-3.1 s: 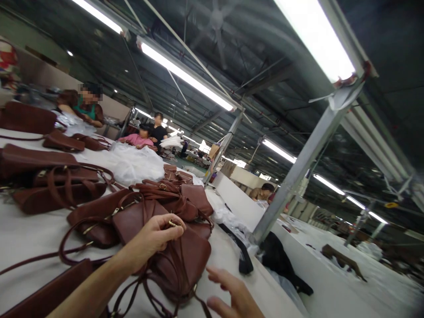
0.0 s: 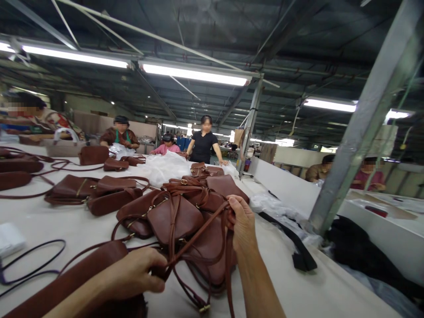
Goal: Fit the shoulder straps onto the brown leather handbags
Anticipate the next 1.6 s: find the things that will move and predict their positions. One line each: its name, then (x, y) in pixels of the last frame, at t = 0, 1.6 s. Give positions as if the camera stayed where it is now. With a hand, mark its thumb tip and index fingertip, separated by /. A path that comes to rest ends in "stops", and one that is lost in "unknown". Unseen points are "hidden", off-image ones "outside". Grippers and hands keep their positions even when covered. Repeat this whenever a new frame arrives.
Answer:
brown leather shoulder strap: (199, 234) (196, 223)
left hand: (159, 286)/(157, 285) (140, 247)/(139, 258)

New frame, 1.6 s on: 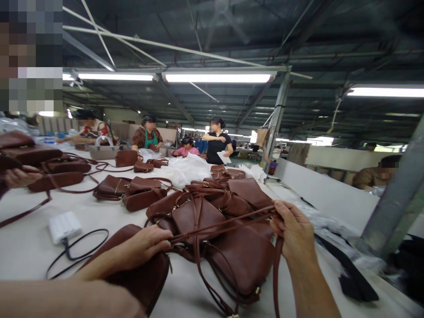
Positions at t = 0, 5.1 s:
brown leather handbag with gold lock: (132, 268) (131, 235)
brown leather shoulder strap: (222, 225) (176, 249)
left hand: (169, 243)/(168, 253) (140, 214)/(139, 227)
right hand: (274, 202)/(273, 204) (182, 253)/(182, 258)

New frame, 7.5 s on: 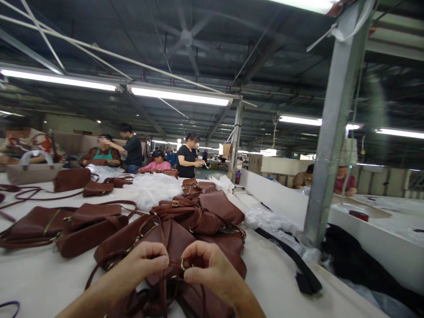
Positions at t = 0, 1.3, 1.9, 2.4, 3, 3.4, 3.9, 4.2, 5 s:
brown leather shoulder strap: (174, 272) (175, 270) (175, 271) (169, 275) (177, 275) (185, 265) (190, 265) (188, 252) (163, 261)
left hand: (173, 261)/(162, 272) (172, 265)/(164, 270) (172, 262)/(163, 271) (176, 264)/(164, 276) (183, 262)/(173, 267) (194, 253)/(193, 250) (195, 262)/(191, 262) (188, 255)/(183, 258) (161, 232)/(160, 239)
right hand: (185, 283)/(182, 267) (188, 278)/(180, 261) (182, 276)/(176, 253) (172, 278)/(172, 257) (182, 262)/(180, 243) (193, 247)/(189, 239) (203, 236)/(198, 235) (201, 240)/(196, 227) (179, 283)/(181, 295)

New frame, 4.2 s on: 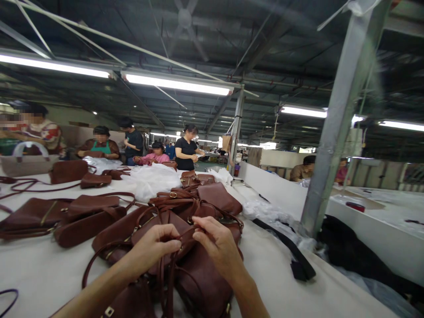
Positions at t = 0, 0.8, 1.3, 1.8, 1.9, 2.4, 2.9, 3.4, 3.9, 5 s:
brown leather handbag with gold lock: (126, 303) (126, 303) (126, 303) (126, 303) (126, 303) (126, 303) outside hidden hidden hidden
brown leather shoulder strap: (184, 243) (159, 252) (163, 268) (154, 269) (169, 257) (178, 248) (189, 253) (161, 267) (159, 276) (108, 310)
left hand: (183, 246)/(179, 249) (156, 224)/(156, 230) (168, 252)/(169, 244) (159, 254)/(161, 250) (156, 283)/(165, 264) (139, 297)/(155, 289) (126, 314)/(145, 313) unknown
right hand: (197, 231)/(193, 218) (175, 273)/(177, 283) (166, 242)/(165, 236) (167, 247)/(161, 234) (176, 237)/(171, 233) (197, 215)/(198, 221) (232, 207)/(230, 213) (189, 216)/(190, 223) (188, 222)/(189, 234) (122, 300)/(124, 312)

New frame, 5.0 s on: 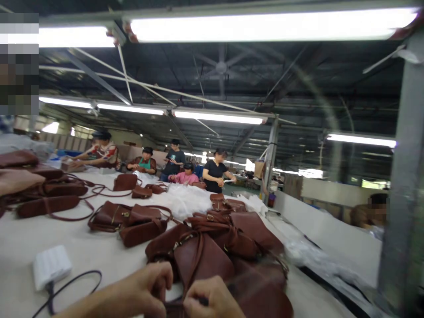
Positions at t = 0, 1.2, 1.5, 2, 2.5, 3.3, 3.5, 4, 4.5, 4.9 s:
brown leather handbag with gold lock: hidden outside outside outside (160, 314) (187, 315) (189, 315) (191, 317) stops
brown leather shoulder strap: (176, 305) (172, 300) (178, 272) (177, 272) (184, 285) (207, 279) (204, 280) (205, 282) stops
left hand: outside/(164, 291) (141, 289)/(137, 294) (153, 240)/(152, 241) (147, 270)/(146, 263) (150, 275)/(156, 272) (198, 278)/(206, 284) (197, 271)/(201, 279) (201, 284)/(201, 284) (197, 278)/(202, 273) (199, 275)/(206, 264)
right hand: (184, 301)/(185, 313) outside (203, 299)/(197, 304) (212, 285)/(210, 278) (207, 278)/(209, 290) (218, 284)/(211, 269) (215, 278)/(215, 278) (214, 284)/(215, 291) (212, 281)/(211, 287) (215, 275)/(212, 274)

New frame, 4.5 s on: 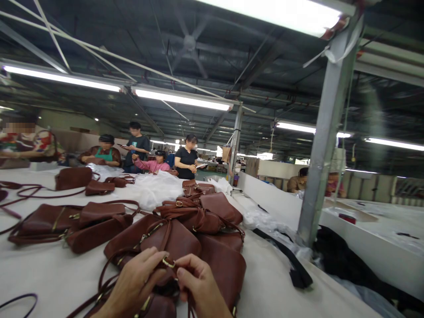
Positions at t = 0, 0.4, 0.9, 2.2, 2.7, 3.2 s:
brown leather handbag with gold lock: (158, 305) (156, 308) (150, 315) outside outside outside
brown leather shoulder strap: (171, 270) (171, 270) (170, 279) (156, 299) (157, 297) (146, 302)
left hand: (162, 268)/(168, 261) (163, 266)/(172, 252) (165, 269)/(177, 253) (105, 294)/(113, 298) (114, 294)/(115, 301) (100, 286)/(110, 286)
right hand: (175, 268)/(176, 273) (178, 262)/(177, 260) (170, 270)/(171, 271) (188, 305)/(182, 301) (204, 297)/(205, 306) outside

